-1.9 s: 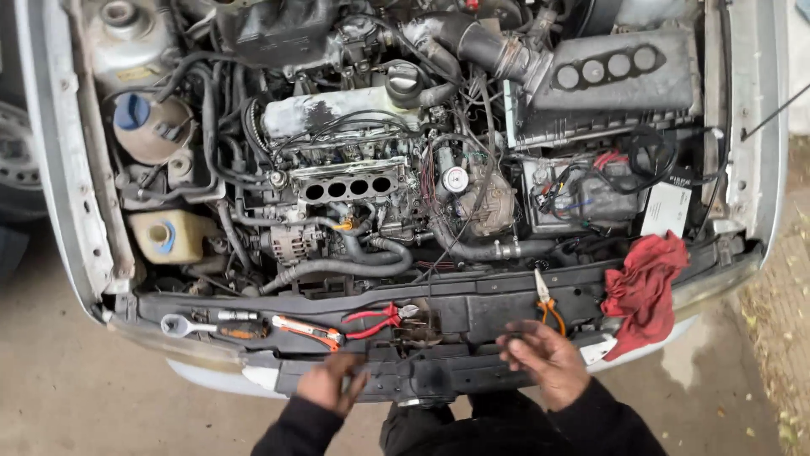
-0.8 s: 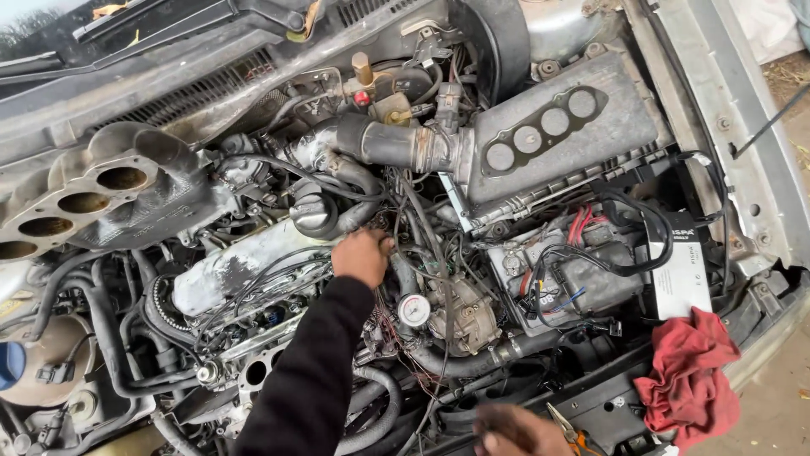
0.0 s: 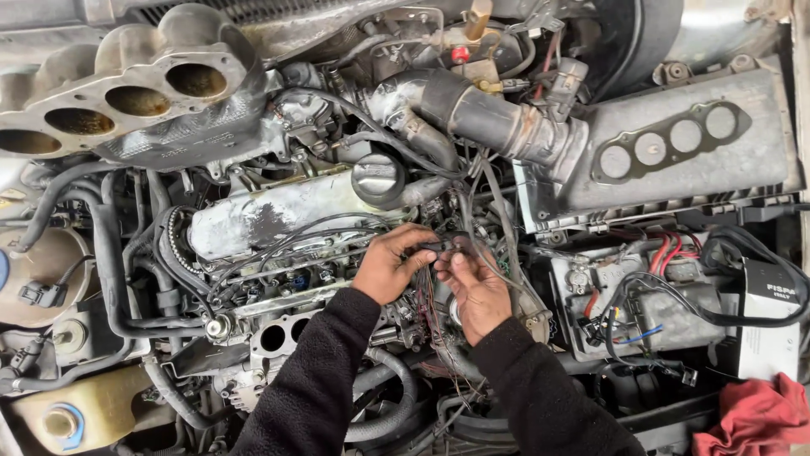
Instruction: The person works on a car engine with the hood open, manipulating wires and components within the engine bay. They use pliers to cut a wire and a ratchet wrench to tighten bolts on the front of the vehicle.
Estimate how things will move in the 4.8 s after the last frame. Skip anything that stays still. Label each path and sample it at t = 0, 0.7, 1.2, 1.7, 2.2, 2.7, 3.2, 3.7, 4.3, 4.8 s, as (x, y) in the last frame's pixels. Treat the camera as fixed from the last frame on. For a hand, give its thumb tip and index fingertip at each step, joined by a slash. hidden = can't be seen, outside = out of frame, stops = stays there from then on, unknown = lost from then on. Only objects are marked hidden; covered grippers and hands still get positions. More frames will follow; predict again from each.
red shop rag: (757, 421) (757, 421) (757, 421) (757, 421) (757, 421) (757, 421) (757, 421) (757, 421) (734, 413) outside
black wiring connector with thin wires: (437, 247) (432, 248) (436, 244) (442, 243) (441, 238) (445, 241) (463, 246) (476, 243) (458, 224) (463, 218)
left hand: (435, 257)/(435, 239) (435, 256)/(434, 237) (436, 252)/(437, 235) (441, 254)/(444, 228) (443, 250)/(441, 233) (441, 251)/(440, 231) (446, 258)/(448, 236) (453, 242)/(449, 223) (443, 225)/(434, 206) (448, 220)/(443, 195)
right hand: (458, 256)/(454, 243) (458, 248)/(454, 238) (446, 251)/(450, 232) (453, 241)/(449, 234) (452, 241)/(448, 238) (449, 244)/(446, 233) (455, 246)/(452, 241) (473, 310)/(494, 280) (762, 437)/(778, 422) outside

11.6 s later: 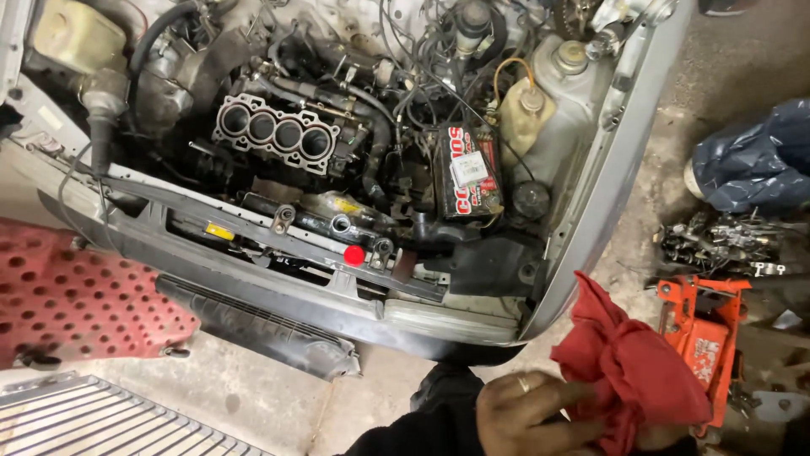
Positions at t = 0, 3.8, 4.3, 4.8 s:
right hand: (576, 436)/(559, 391) outside outside outside

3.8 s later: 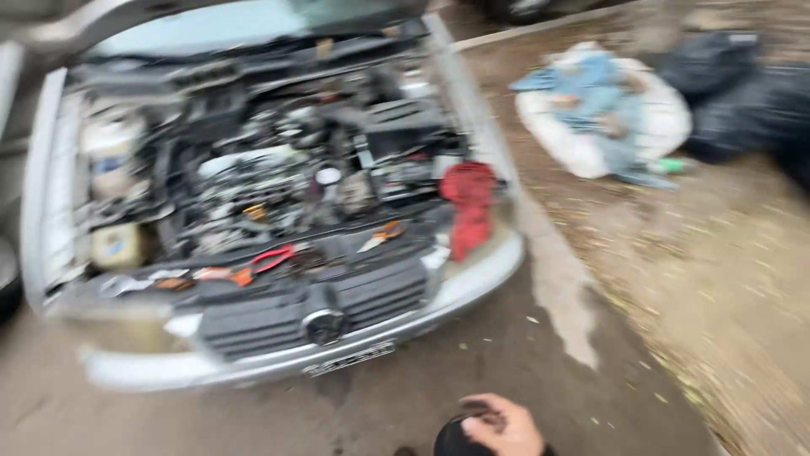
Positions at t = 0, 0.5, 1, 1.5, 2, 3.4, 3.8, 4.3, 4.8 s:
slim dark metal pin tool: (476, 408) (397, 237) (321, 169) (312, 174) (281, 167) (286, 176) (276, 174) (285, 177) (289, 175)
right hand: (466, 423)/(461, 402) (395, 243)/(392, 243) (321, 169)/(321, 172) (312, 173)/(313, 174) (277, 168)/(282, 168) (282, 178)/(285, 182) (274, 175)/(277, 172) (282, 179)/(287, 187) (284, 174)/(293, 183)

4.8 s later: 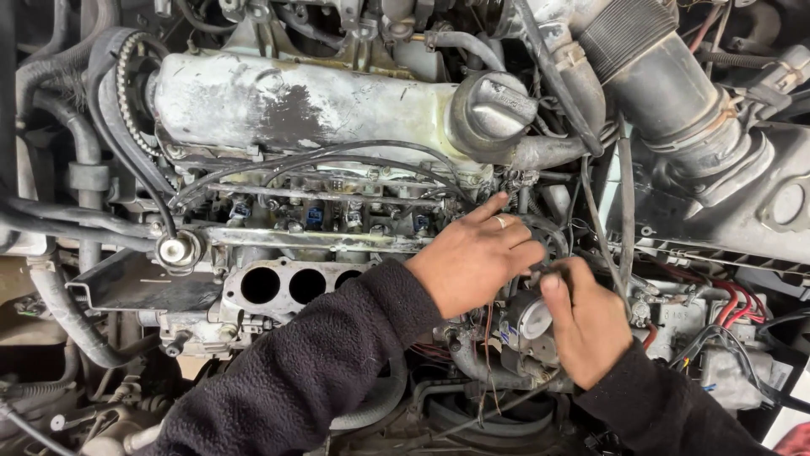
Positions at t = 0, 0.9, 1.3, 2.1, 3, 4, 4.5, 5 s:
black wiring connector with thin wires: (534, 269) (541, 263) (540, 260) (543, 243) (536, 253) (551, 245) (558, 242) hidden
slim dark metal pin tool: (554, 269) (555, 276) (552, 271) (550, 252) (546, 257) (560, 250) (562, 256) (570, 264)
left hand: (512, 267)/(527, 254) (515, 263)/(530, 249) (510, 256)/(520, 249) (510, 255)/(526, 244) (517, 266)/(536, 238) (500, 253)/(547, 232) (520, 246)/(551, 225) (537, 274)/(560, 244)
right hand: (552, 269)/(550, 290) (555, 265)/(546, 302) (546, 269)/(555, 277) (545, 264)/(542, 290) (544, 266)/(547, 281) (559, 258)/(551, 275) (572, 240)/(557, 275) (658, 187)/(559, 212)

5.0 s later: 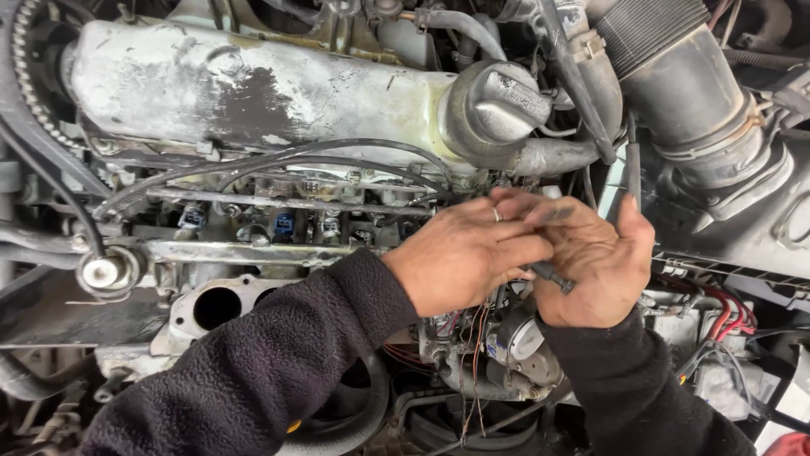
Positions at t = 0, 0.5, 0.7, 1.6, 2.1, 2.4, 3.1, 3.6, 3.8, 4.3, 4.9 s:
black wiring connector with thin wires: hidden hidden hidden hidden (536, 273) (539, 270) (553, 249) (538, 240) (550, 248) (568, 288) (593, 309)
left hand: (518, 287)/(541, 256) (503, 277)/(533, 267) (508, 281)/(534, 269) (508, 275)/(547, 256) (524, 282)/(543, 254) (518, 274)/(549, 257) (509, 262)/(527, 246) (508, 253)/(537, 227) (542, 262)/(560, 235) (501, 286)/(528, 264) (544, 315)/(573, 290)
right hand: (637, 197)/(540, 223) (597, 175)/(543, 244) (595, 175)/(546, 246) (605, 165)/(556, 231) (553, 276)/(544, 291) (544, 279)/(536, 281) (548, 263)/(535, 268) (557, 266)/(554, 259) (573, 256)/(547, 256) (700, 256)/(591, 248) (732, 250)/(582, 279)

